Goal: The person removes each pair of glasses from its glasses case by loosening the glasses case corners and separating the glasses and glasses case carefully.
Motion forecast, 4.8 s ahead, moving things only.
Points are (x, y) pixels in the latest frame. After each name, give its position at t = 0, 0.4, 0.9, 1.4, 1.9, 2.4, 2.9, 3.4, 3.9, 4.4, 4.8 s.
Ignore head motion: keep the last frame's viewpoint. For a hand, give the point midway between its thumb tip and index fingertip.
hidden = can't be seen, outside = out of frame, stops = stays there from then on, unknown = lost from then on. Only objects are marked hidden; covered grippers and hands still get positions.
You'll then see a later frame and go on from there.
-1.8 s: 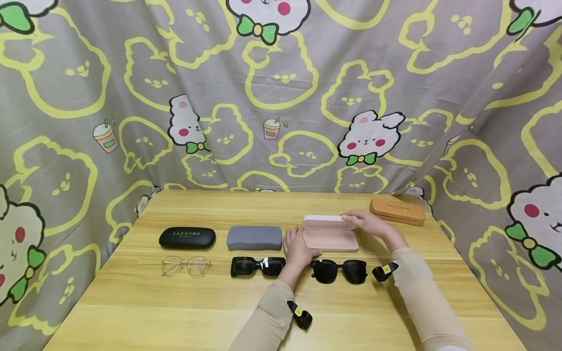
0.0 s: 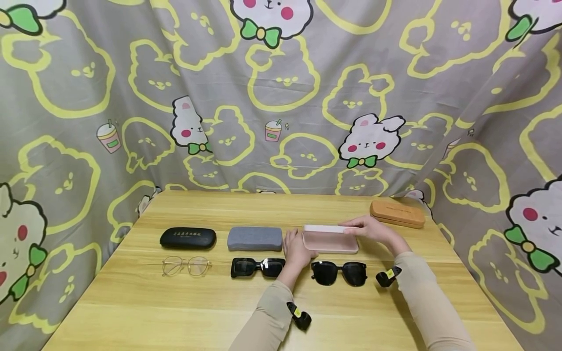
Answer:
left hand: (312, 244) (312, 244) (312, 244) (311, 243) (311, 243) (312, 242) (312, 242) (313, 241) (314, 235) (328, 233) (345, 226)
right hand: (343, 230) (343, 233) (343, 236) (343, 238) (342, 240) (342, 242) (341, 244) (343, 244) (349, 240) (363, 234) (376, 229)

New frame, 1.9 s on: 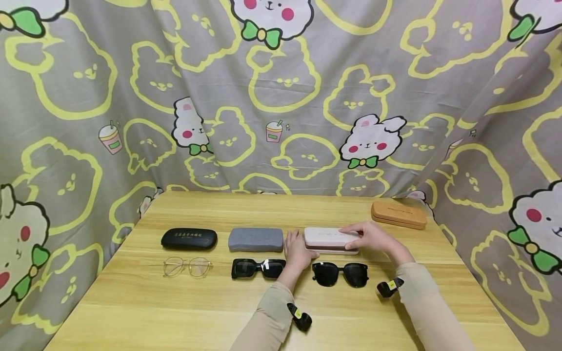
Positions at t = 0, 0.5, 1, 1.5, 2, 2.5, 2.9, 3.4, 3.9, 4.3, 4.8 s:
left hand: (312, 244) (313, 243) (313, 243) (314, 242) (315, 236) (329, 234) (346, 227) (367, 216) (380, 212) (384, 214) (389, 216)
right hand: (343, 241) (343, 243) (343, 245) (344, 245) (351, 241) (364, 235) (377, 230) (397, 221) (408, 213) (413, 215) (412, 217)

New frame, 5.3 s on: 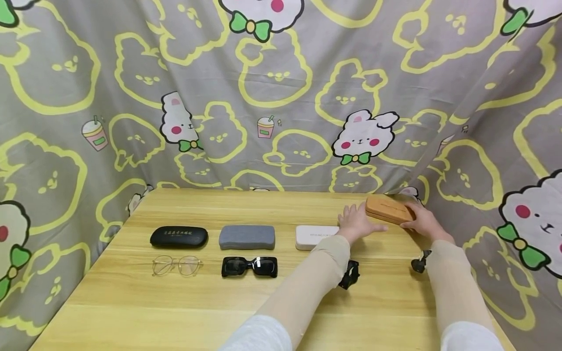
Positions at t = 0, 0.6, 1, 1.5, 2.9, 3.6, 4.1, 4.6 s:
orange-brown glasses case: (389, 210) (393, 216) (396, 217) (402, 218) (407, 245) stops
left hand: (379, 215) (381, 219) (383, 219) (383, 215) (388, 246) stops
right hand: (405, 215) (408, 221) (411, 220) (418, 220) (423, 246) stops

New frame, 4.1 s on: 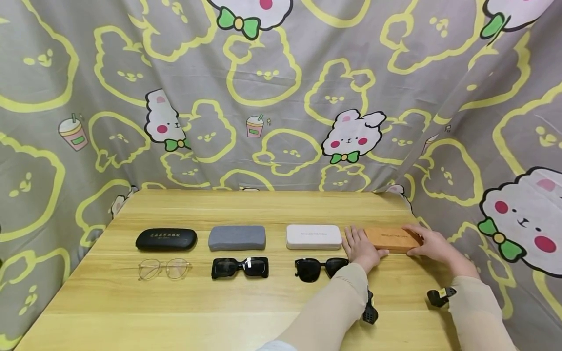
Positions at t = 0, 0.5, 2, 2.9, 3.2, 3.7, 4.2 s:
right hand: (407, 242) (408, 242) (410, 233) (407, 226) (405, 227) (405, 230) (409, 232)

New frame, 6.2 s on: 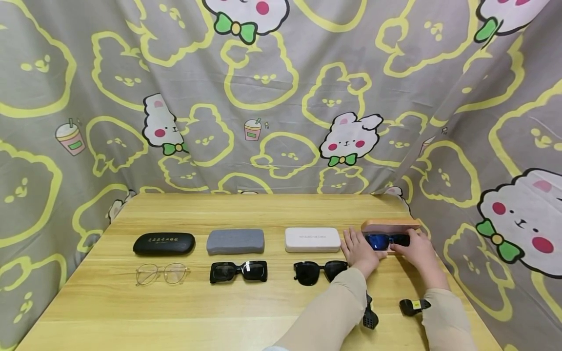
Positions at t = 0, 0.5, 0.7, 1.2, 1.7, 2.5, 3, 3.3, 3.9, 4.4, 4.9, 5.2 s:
blue-lens sunglasses: (389, 241) (393, 240) (396, 240) (404, 241) (409, 242) (413, 252) (414, 259) (413, 262) (409, 268) (406, 271) stops
right hand: (404, 241) (407, 240) (410, 241) (417, 241) (422, 242) (427, 251) (428, 257) (426, 263) (423, 268) (419, 271) stops

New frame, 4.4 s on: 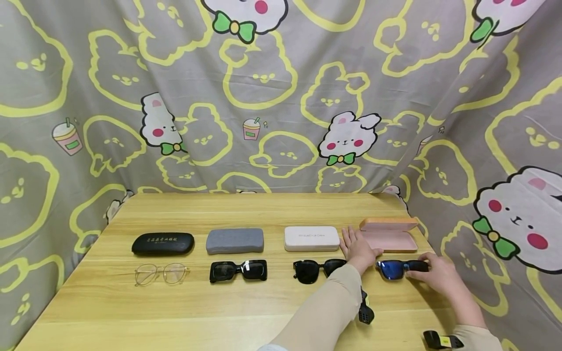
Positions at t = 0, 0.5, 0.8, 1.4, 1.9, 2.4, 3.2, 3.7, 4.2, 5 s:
right hand: (417, 268) (415, 270) (415, 271) (415, 271) (417, 265) (419, 252) (416, 235) (413, 223) (411, 218) (405, 216)

